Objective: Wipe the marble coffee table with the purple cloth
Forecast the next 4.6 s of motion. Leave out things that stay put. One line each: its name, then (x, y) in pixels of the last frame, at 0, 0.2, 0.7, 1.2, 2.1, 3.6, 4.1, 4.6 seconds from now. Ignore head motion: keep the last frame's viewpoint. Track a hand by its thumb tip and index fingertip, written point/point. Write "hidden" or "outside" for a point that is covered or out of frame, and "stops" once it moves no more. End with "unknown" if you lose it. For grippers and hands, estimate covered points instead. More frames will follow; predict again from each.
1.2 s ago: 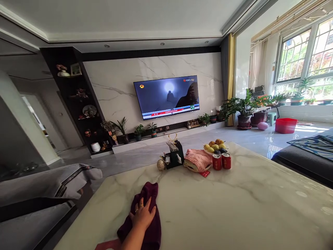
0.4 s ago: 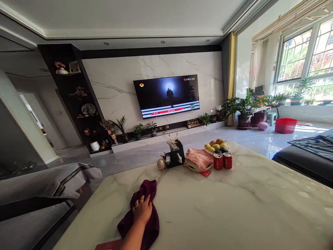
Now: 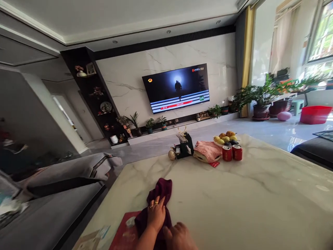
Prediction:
purple cloth: (155, 208) (155, 233) (156, 230) (154, 201) outside outside (128, 246) (127, 214)
left hand: (159, 207)/(164, 197) (157, 237)/(165, 222) (159, 235)/(166, 219) (159, 193)/(160, 186) outside/(154, 246) outside (135, 238)/(139, 223) (136, 208)/(135, 200)
right hand: (167, 238)/(163, 233) (168, 245)/(163, 236) outside/(160, 245) outside outside/(167, 244) (177, 242)/(169, 247) unknown

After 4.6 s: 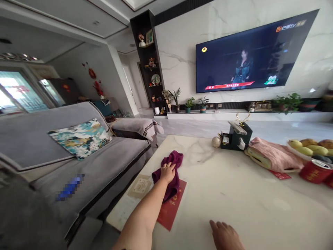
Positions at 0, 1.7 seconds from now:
purple cloth: (169, 173) (162, 164)
left hand: (176, 172)/(175, 165) (171, 162)/(168, 157)

